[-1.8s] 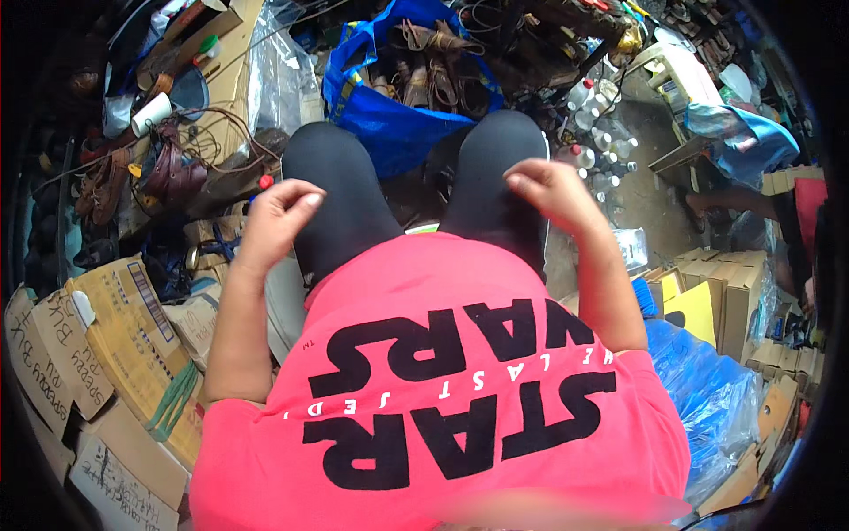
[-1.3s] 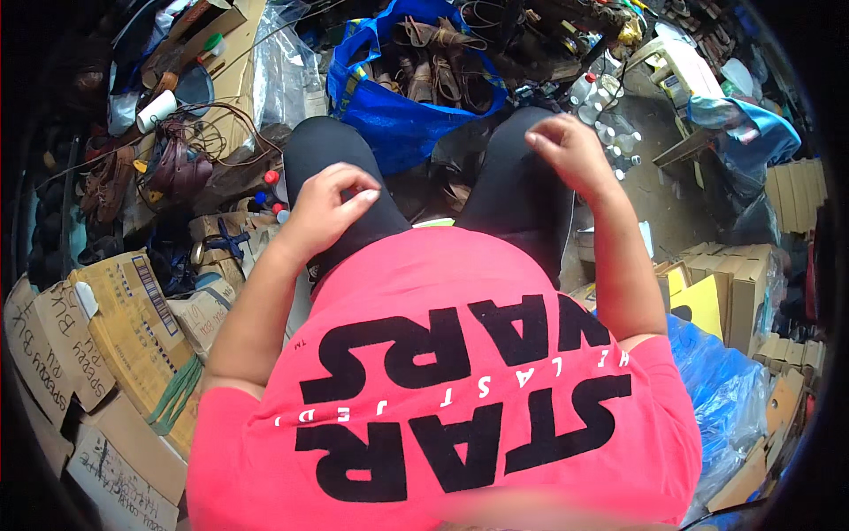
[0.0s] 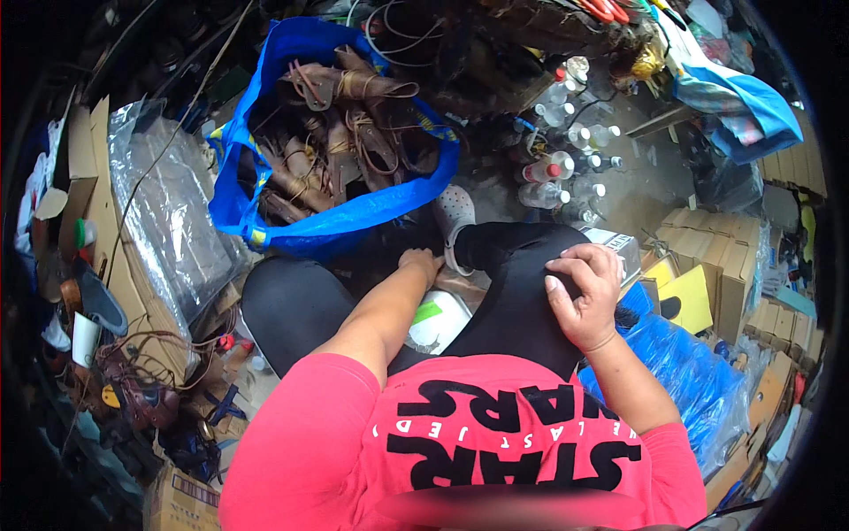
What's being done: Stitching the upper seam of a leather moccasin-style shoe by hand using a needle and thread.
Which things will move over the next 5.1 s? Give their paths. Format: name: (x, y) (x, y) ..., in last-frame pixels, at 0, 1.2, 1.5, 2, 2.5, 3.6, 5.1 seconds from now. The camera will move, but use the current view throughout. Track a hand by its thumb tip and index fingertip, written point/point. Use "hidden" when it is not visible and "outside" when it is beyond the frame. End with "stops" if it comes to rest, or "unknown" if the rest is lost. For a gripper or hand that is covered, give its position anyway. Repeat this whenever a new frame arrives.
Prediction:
brown leather moccasin shoe: hidden (437, 237) (501, 311) (537, 310) (468, 310) (372, 307) (383, 303)
tan stitching thread with needles: hidden hidden (550, 304) (543, 329) (503, 329) (420, 337) hidden
left hand: (421, 285)/(439, 261) (416, 271)/(399, 248) (450, 340)/(453, 335) (489, 331)/(505, 331) (475, 345)/(449, 321) (394, 357)/(397, 346) (209, 362)/(184, 355)
right hand: (553, 283)/(559, 270) (620, 253)/(625, 235) (664, 313)/(672, 280) (574, 304)/(575, 291) (525, 328)/(509, 278) (430, 322)/(417, 287) (437, 324)/(448, 303)

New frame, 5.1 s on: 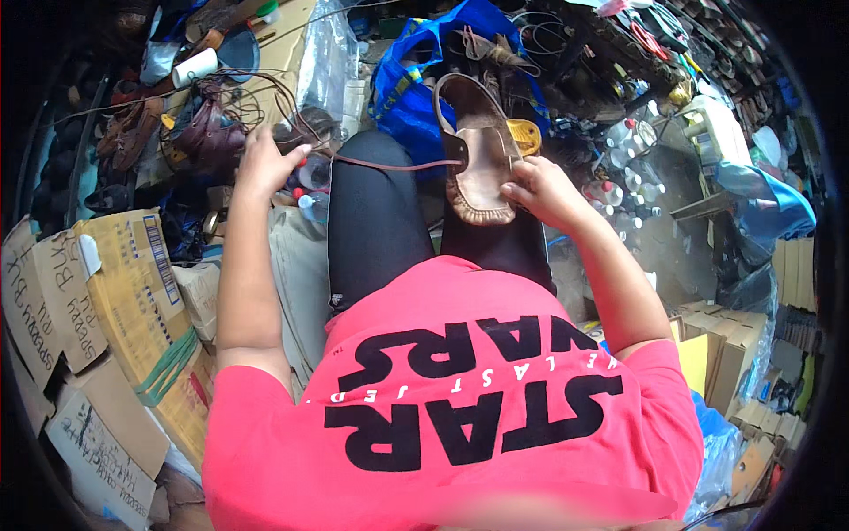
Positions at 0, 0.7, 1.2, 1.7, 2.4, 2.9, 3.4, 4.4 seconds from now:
brown leather moccasin shoe: (478, 149) (500, 153) (464, 153) (457, 146) (460, 149) (458, 156) (465, 158) (465, 166)
tan stitching thread with needles: hidden hidden (507, 203) (502, 189) (506, 179) (431, 187) (434, 196) (484, 189)
left hand: (300, 133)/(278, 123) (464, 172)/(454, 136) (460, 180)/(462, 171) (470, 182)/(471, 172) (493, 218)/(491, 212) (151, 260)/(160, 261) unknown
right hand: (504, 191)/(516, 184) (526, 196)/(544, 198) (481, 191)/(496, 184) (488, 157)/(492, 159) (499, 187)/(507, 192) (497, 200)/(498, 197) (525, 217)/(540, 217) (526, 198)/(512, 189)

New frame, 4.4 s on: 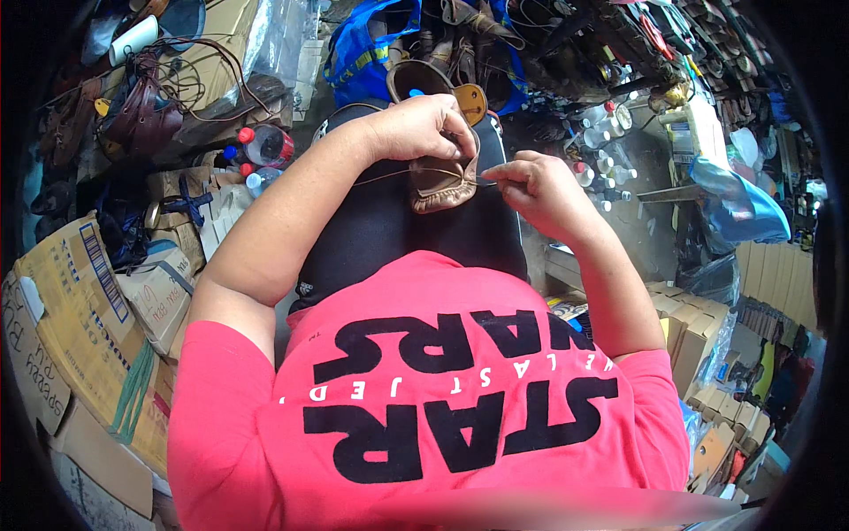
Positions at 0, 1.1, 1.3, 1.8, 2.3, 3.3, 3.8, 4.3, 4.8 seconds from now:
tan stitching thread with needles: (458, 174) (449, 171) (447, 170) (457, 173) (465, 175) (467, 182) (479, 166) (455, 184) (464, 230)
left hand: (455, 161)/(469, 156) (384, 179)/(414, 159) (400, 178)/(411, 171) (425, 171)/(438, 169) (439, 171)/(445, 167) (422, 183)/(420, 177) (443, 178)/(441, 172) (403, 183)/(414, 182) (458, 207)/(452, 217)
right hand: (507, 188)/(490, 176) (490, 189)/(479, 179) (494, 190)/(475, 177) (500, 179)/(475, 171) (489, 181)/(470, 171) (482, 182)/(488, 180) (519, 145)/(523, 137) (488, 183)/(485, 181) (516, 122)/(494, 130)

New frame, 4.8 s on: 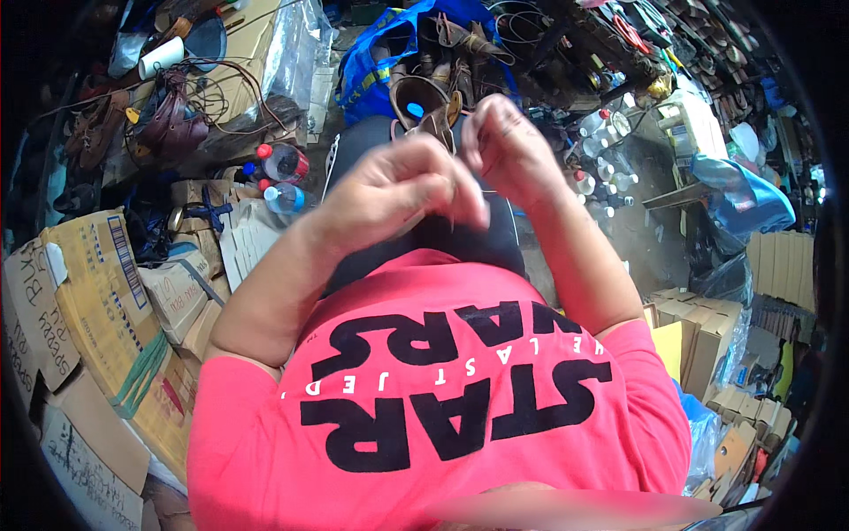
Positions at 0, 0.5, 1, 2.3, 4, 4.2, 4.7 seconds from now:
brown leather moccasin shoe: (427, 125) (427, 125) (434, 138) (413, 142) stops
tan stitching thread with needles: (452, 212) (441, 174) (468, 174) (469, 172) (460, 177) (462, 180) (467, 174)
left hand: (438, 181)/(437, 195) (230, 174)/(227, 159) (448, 170)/(453, 154) (411, 199)/(419, 174) (451, 163)/(456, 156) (454, 162)/(461, 157) (453, 164)/(463, 157)
right hand: (495, 119)/(478, 128) (612, 224)/(609, 218) (487, 172)/(479, 164) (551, 167)/(534, 169) (493, 187)/(485, 180) (495, 187)/(486, 180) (492, 177)/(481, 170)

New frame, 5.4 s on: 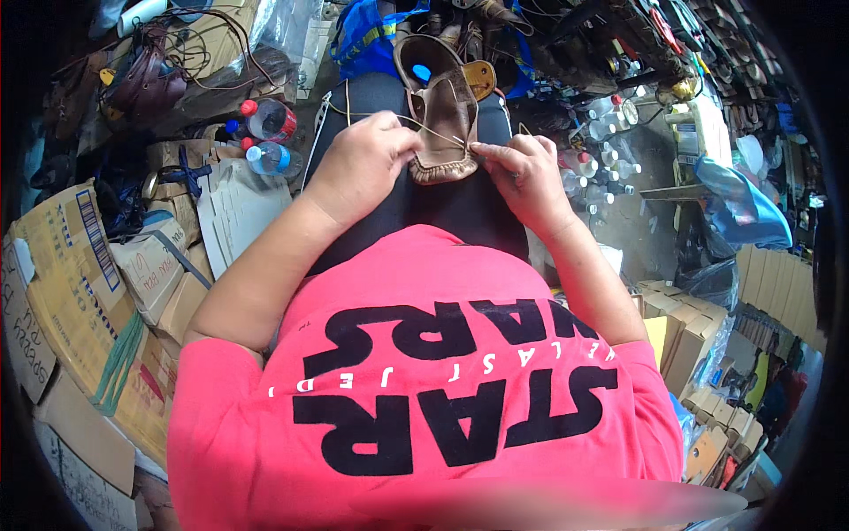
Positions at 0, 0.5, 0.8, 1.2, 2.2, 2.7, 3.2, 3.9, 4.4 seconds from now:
tan stitching thread with needles: (444, 137) (460, 143) (462, 145) (460, 144) (460, 145) (460, 144) (452, 138) (458, 142) (459, 142)
left hand: (405, 148)/(413, 144) (432, 145)/(438, 138) (438, 148)/(441, 141) (430, 142)/(439, 140) (433, 145)/(435, 142) (425, 150)/(430, 143) (411, 146)/(418, 138) (422, 152)/(438, 146) (425, 145)/(438, 140)
right hand: (490, 164)/(478, 152) (499, 152)/(477, 141) (494, 152)/(476, 141) (491, 155)/(474, 142) (491, 157)/(473, 142) (487, 157)/(473, 138) (494, 163)/(476, 145) (497, 157)/(476, 143) (503, 149)/(475, 141)

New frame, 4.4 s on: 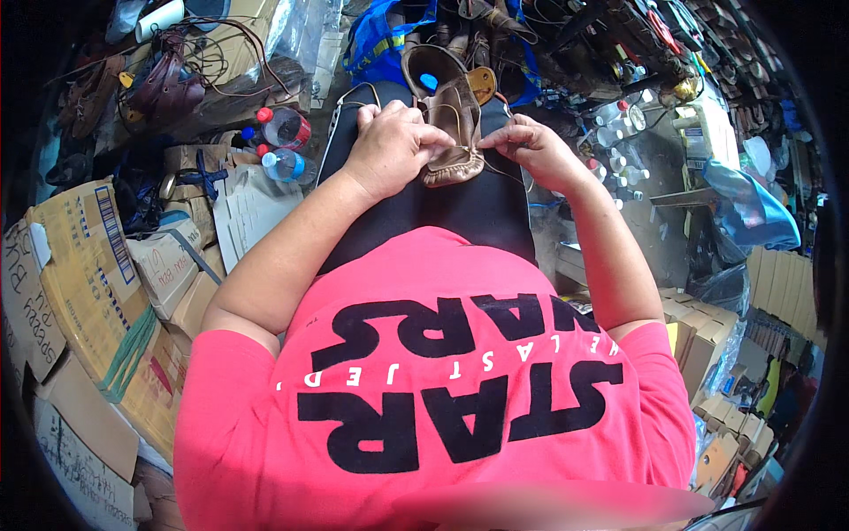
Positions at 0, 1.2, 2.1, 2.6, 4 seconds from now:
tan stitching thread with needles: (467, 147) (468, 145) (469, 152) (489, 152) (450, 145)
left hand: (434, 150)/(447, 145) (431, 148)/(445, 143) (456, 155)/(453, 147) (453, 149)/(453, 146) (225, 152)/(221, 145)
right hand: (510, 154)/(483, 146) (497, 160)/(481, 146) (478, 156)/(482, 154) (519, 159)/(524, 156) (615, 191)/(613, 186)

